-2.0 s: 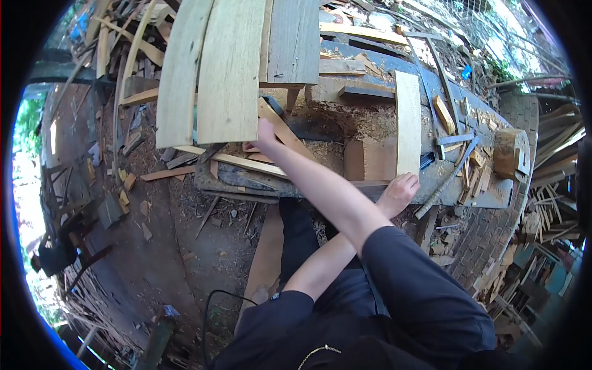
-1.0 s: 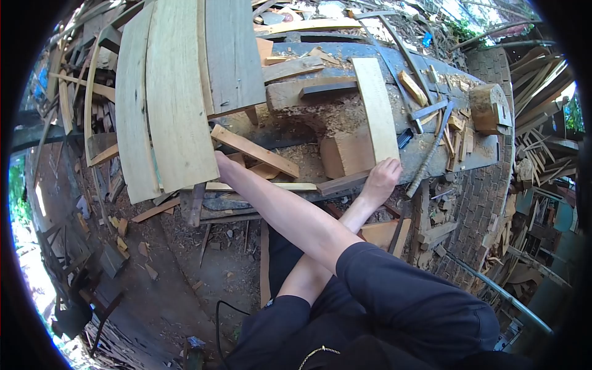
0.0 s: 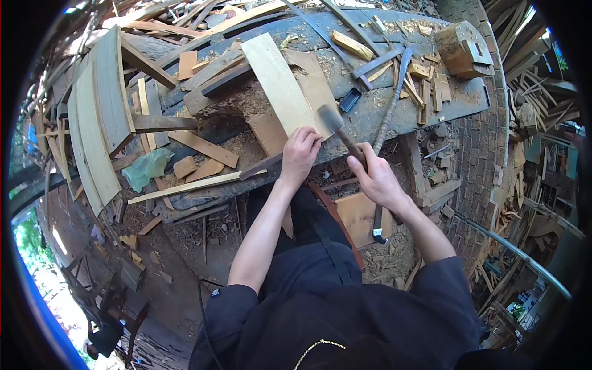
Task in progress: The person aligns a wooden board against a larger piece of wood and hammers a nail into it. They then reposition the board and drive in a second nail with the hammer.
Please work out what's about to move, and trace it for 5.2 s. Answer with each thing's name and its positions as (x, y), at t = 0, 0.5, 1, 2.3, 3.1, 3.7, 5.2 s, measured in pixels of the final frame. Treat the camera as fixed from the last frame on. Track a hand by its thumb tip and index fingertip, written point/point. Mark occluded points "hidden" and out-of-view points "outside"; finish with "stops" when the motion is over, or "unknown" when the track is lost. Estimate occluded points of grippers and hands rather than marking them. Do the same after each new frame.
claw hammer with wooden handle: (352, 148) (351, 167) (351, 171) (354, 173) (360, 180) (343, 170) (351, 168)
left hand: (320, 140)/(317, 137) (319, 141)/(318, 137) (319, 141)/(318, 137) (316, 142)/(315, 119) unknown
right hand: (347, 162)/(355, 154) (350, 174)/(354, 173) (347, 176)/(352, 176) (349, 176)/(351, 171) (349, 179)/(353, 171) (339, 176)/(343, 169) (344, 170)/(348, 164)

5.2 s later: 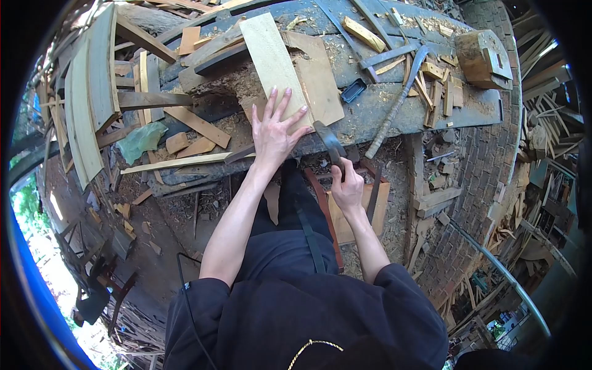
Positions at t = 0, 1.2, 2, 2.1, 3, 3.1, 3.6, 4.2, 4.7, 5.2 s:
claw hammer with wooden handle: (340, 164) (339, 178) (339, 183) (329, 163) (333, 169) (337, 183) (360, 151) (362, 143) (361, 145) (367, 138)
left hand: (309, 130)/(306, 110) (297, 121)/(295, 96) unknown
right hand: (332, 165)/(338, 159) (330, 174)/(337, 168) (328, 175)/(335, 170) (325, 167)/(331, 165) (325, 170)/(336, 166) (330, 176)/(340, 171) (356, 152)/(363, 141) (351, 147)/(357, 133) (354, 153)/(359, 139) (354, 144)/(359, 131)

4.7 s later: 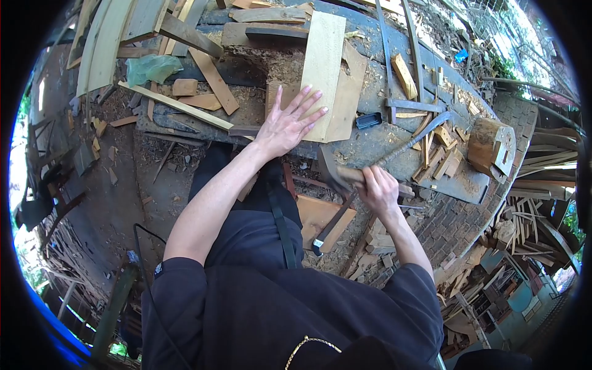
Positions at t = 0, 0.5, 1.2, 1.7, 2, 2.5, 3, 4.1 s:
claw hammer with wooden handle: (364, 179) (370, 175) (368, 179) (372, 183) (381, 165) (374, 151) (364, 153) (371, 154)
dark reddish-brown wood strip: (266, 135) (266, 135) (266, 135) (266, 135) hidden hidden hidden (281, 136)
right hand: (352, 182)/(363, 172) (355, 173)/(365, 164) (352, 172)/(365, 168) (364, 173)/(372, 171) (377, 167)/(375, 170) (371, 150)/(376, 154) (363, 147)/(370, 155) (322, 144)/(332, 133)

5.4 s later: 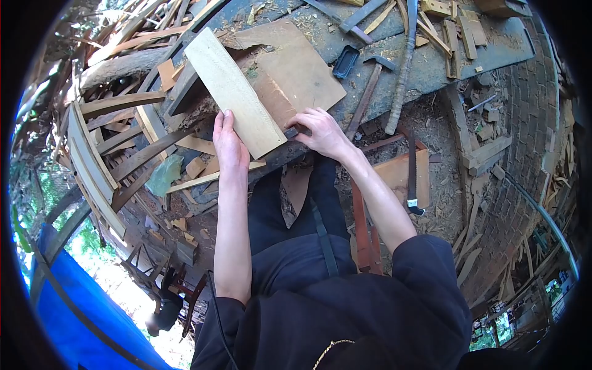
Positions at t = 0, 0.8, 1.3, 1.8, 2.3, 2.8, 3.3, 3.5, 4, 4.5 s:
dark reddish-brown wood strip: (279, 140) (281, 141) (275, 140) (272, 129) (269, 125) (274, 121) (288, 136) (286, 161) (280, 145) (279, 138)
right hand: (296, 138)/(292, 127) (292, 144)/(290, 131) (292, 122)/(296, 120) (300, 105)/(300, 111) (305, 99)/(299, 111) (306, 122)/(305, 102) (310, 141)/(310, 126) (299, 172)/(307, 166) (261, 177)/(271, 183) (242, 167)/(259, 169)

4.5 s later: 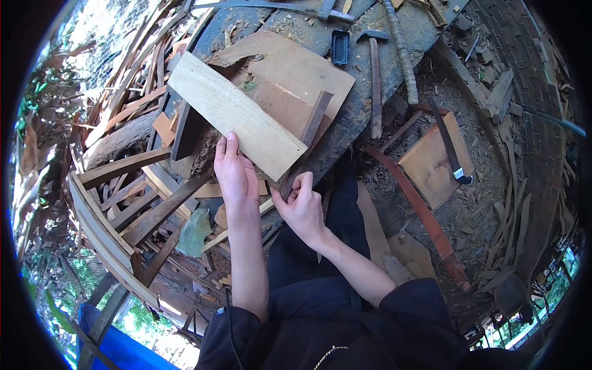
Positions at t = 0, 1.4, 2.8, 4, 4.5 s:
pale wooden board: (234, 115) (239, 116) (246, 114) (215, 115) (253, 139)
dark reddish-brown wood strip: (305, 143) (298, 159) (297, 178) stops
left hand: (228, 132)/(233, 125) (229, 132)/(235, 124) (277, 131)/(259, 124) (252, 100)/(234, 97) (202, 203)/(202, 196)
right hand: (274, 191)/(295, 186) (307, 148)/(308, 124) (309, 152)/(305, 122) (295, 90)/(298, 69) (287, 70)/(289, 65)

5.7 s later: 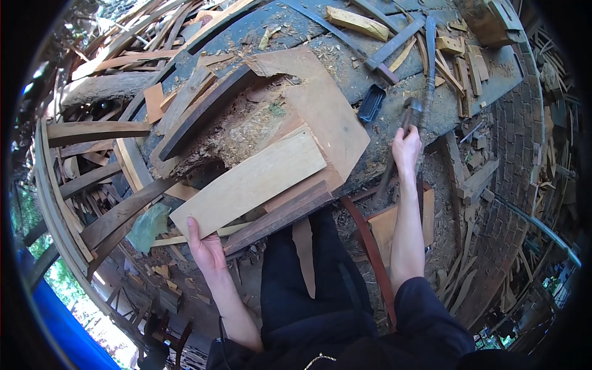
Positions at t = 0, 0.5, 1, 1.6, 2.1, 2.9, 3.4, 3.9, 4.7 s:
pale wooden board: (250, 182) (253, 184) (250, 186) (250, 186) (250, 184) (241, 185) (210, 226) (138, 369) outside
claw hammer with wooden handle: (400, 148) (367, 167) (373, 165) (377, 173) (371, 178) (378, 175) (434, 204) outside hidden
left hand: (188, 220)/(188, 208) (190, 216)/(191, 205) (187, 216)/(187, 205) (186, 213)/(187, 203) (186, 211)/(186, 202) (177, 212)/(173, 202) (148, 274)/(135, 247) outside outside
right hand: (398, 127)/(406, 127) (347, 161)/(350, 140) (346, 159)/(348, 138) (359, 166)/(364, 146) (353, 170)/(356, 157) (354, 167)/(358, 150) (387, 205)/(400, 191) outside unknown

